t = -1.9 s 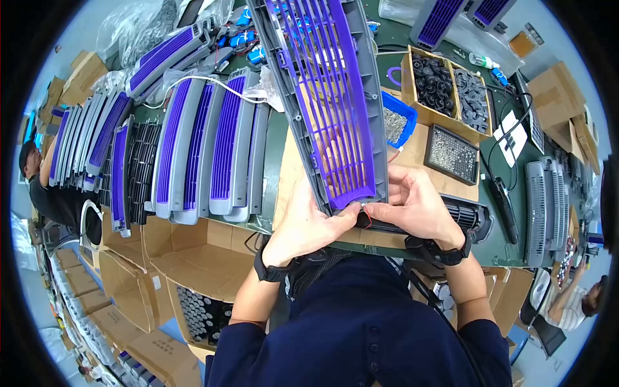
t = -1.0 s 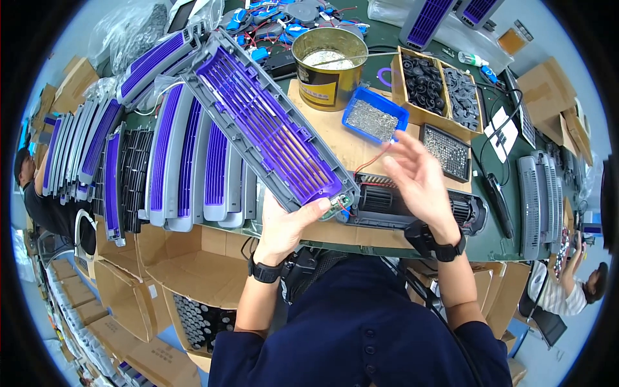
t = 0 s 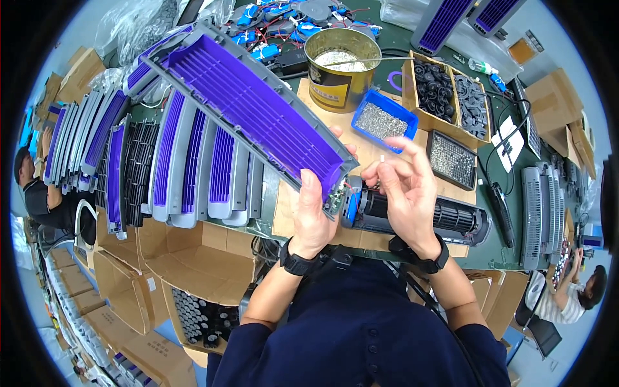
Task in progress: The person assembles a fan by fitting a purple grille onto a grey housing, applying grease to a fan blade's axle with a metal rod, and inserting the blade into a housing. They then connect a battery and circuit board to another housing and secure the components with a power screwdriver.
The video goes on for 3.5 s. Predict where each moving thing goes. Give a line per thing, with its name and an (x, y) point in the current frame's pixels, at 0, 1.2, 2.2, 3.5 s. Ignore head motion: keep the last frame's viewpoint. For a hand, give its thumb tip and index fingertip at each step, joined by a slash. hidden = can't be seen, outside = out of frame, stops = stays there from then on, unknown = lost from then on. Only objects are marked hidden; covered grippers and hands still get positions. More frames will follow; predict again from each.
grey fan cover with purple grille: (253, 114) (273, 104) (292, 100) (299, 108)
grey fan housing with black rotor: (421, 211) (421, 211) (427, 222) (441, 225)
left hand: (299, 174)/(317, 128) (327, 198)/(342, 131) (309, 158)/(340, 120) (310, 155)/(346, 129)
right hand: (383, 164)/(380, 148) (381, 208)/(389, 184) (381, 214)/(385, 200) (366, 204)/(355, 190)

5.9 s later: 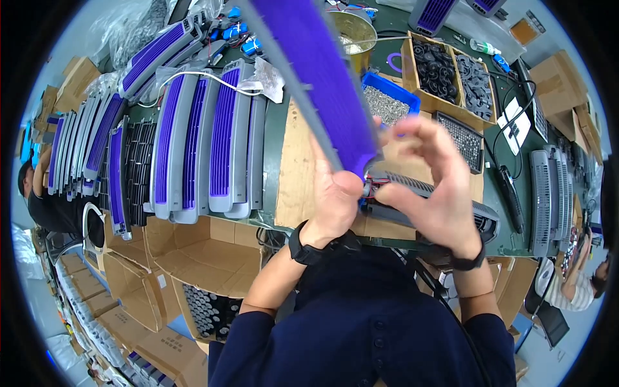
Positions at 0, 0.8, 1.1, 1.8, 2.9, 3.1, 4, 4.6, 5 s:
grey fan cover with purple grille: (314, 82) (491, 154) (480, 169) (474, 161) hidden hidden hidden hidden hidden
grey fan housing with black rotor: (426, 205) (425, 217) (424, 218) (423, 219) (501, 235) (507, 199) (493, 203) (454, 227) (375, 198)
left hand: (341, 177)/(335, 104) (359, 241)/(380, 183) (352, 243)/(371, 216) (348, 246)/(361, 225) (467, 344)/(542, 300) (398, 226)/(374, 128) (345, 172)/(313, 111) (487, 180)/(543, 118) (311, 214)/(310, 81)
right hand: (375, 191)/(396, 129) (465, 155)/(448, 138) (458, 163)/(441, 151) (456, 157)/(433, 148) unknown

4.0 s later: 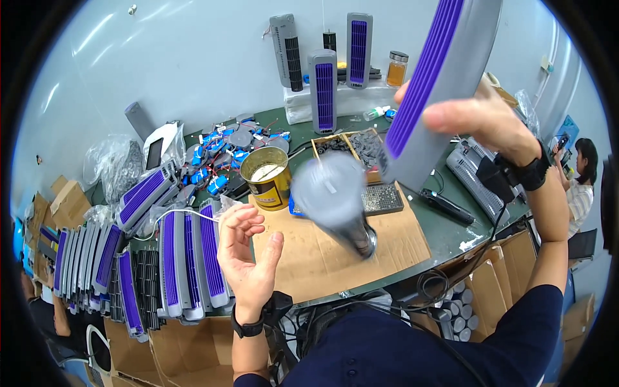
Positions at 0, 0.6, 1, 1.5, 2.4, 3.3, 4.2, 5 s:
grey fan cover with purple grille: (440, 82) (329, 106) (282, 107) (272, 166) (311, 175) (344, 217) (335, 228) (341, 241)
grey fan housing with black rotor: (337, 203) (342, 231) (300, 241) (341, 246) (344, 255) (327, 235) (337, 243) (333, 221)
left hand: (279, 235)/(253, 210) (343, 198)/(355, 147) (274, 270)/(249, 198) (305, 266)/(262, 234) (307, 283)/(294, 236) (333, 250)/(302, 205) (315, 227)/(299, 214) (293, 247)/(274, 223)
right hand: (428, 118)/(408, 82) (280, 83)/(296, 31) (284, 59)/(283, 53) (267, 149)/(279, 120) (307, 196)/(282, 195) (366, 242)/(327, 200) (352, 252)/(319, 206) (397, 254)/(378, 213)

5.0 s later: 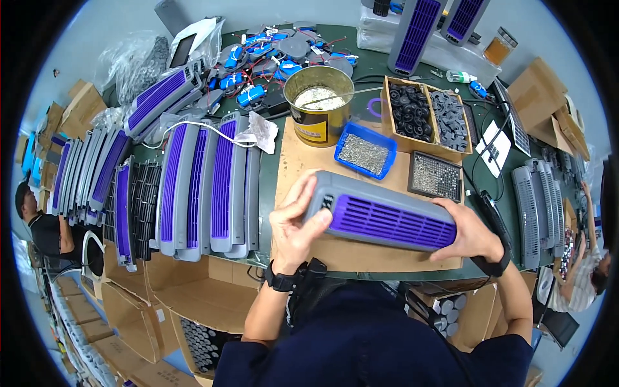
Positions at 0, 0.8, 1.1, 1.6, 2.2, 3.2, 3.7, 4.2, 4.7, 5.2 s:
grey fan cover with purple grille: (385, 219) (365, 256) (354, 254) (172, 279) (160, 229) (163, 213) (155, 211) (156, 207) (158, 206) (163, 205)
grey fan housing with black rotor: (385, 192) (363, 225) (358, 225) (163, 239) (149, 201) (150, 184) (143, 187) (144, 183) (146, 182) (152, 178)
white charging cable: (195, 123) (195, 123) (195, 123) (195, 123) (186, 120) (181, 131) (173, 135) (175, 133) (174, 132) (183, 128)
left hand: (327, 211)/(312, 171) (323, 257)/(309, 201) (312, 251)/(297, 200) (183, 291)/(136, 219) (158, 232)/(152, 212) (161, 218)/(163, 204) (174, 205)/(151, 198) (176, 201)/(155, 194) (177, 200)/(156, 193) (177, 200)/(151, 194)
right hand: (433, 254)/(434, 198) (416, 270)/(408, 215) (409, 265)/(403, 216) (263, 266)/(233, 214) (241, 132)/(241, 132) (235, 148)/(238, 143) (240, 137)/(239, 150) (244, 134)/(242, 145) (243, 133)/(241, 146) (239, 126)/(243, 131)

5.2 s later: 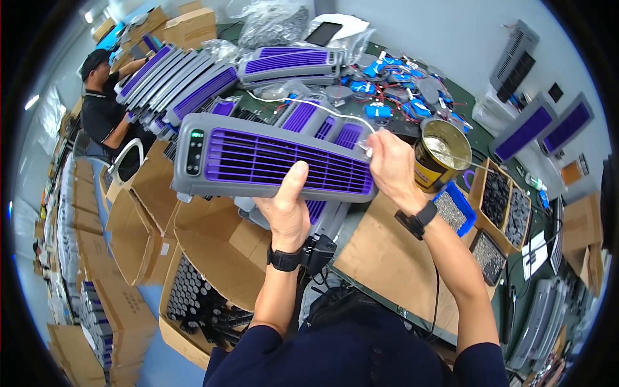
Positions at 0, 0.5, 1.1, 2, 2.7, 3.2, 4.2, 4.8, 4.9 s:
grey fan cover with purple grille: (280, 163) (296, 181) (427, 248) (427, 249) (427, 249) (425, 248) hidden hidden hidden
grey fan housing with black rotor: (284, 132) (302, 147) (434, 225) (435, 228) (435, 228) (434, 226) (429, 260) (438, 275) (433, 275)
left hand: (303, 168)/(270, 145) (307, 194)/(291, 157) (423, 229)/(384, 167) (419, 230)/(389, 184) (423, 229)/(392, 183) (421, 233)/(390, 184) (409, 276)/(416, 232) (410, 255)/(412, 239) (430, 217)/(426, 208)
right hand: (375, 137)/(374, 142) (406, 168)/(402, 156) (475, 282)/(471, 275) (477, 281)/(473, 275) (477, 281)/(473, 275) (477, 279)/(466, 270) (452, 308)/(476, 266) (463, 293)/(476, 264) (467, 251)/(475, 237)

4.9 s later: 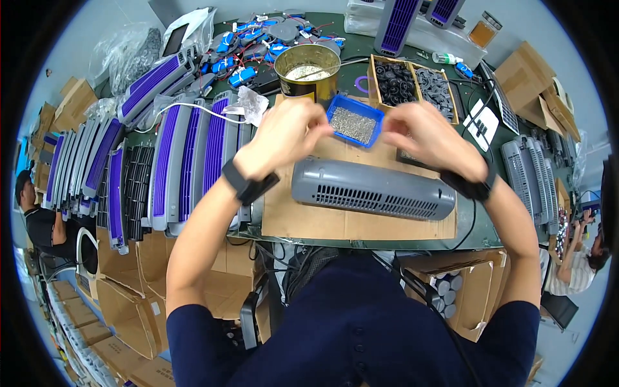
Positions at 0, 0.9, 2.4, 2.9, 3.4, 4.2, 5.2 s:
left hand: (326, 139)/(318, 133) (341, 122)/(338, 120) (314, 203)/(309, 201) (337, 125)/(334, 118) (342, 128)/(339, 126) (352, 210)/(352, 206) (372, 214)/(371, 212)
right hand: (388, 150)/(390, 133) (364, 123)/(361, 122) (335, 149)/(323, 142) (366, 127)/(368, 127) (364, 127)/(366, 126) (386, 169)/(384, 164) (386, 168)/(380, 165)

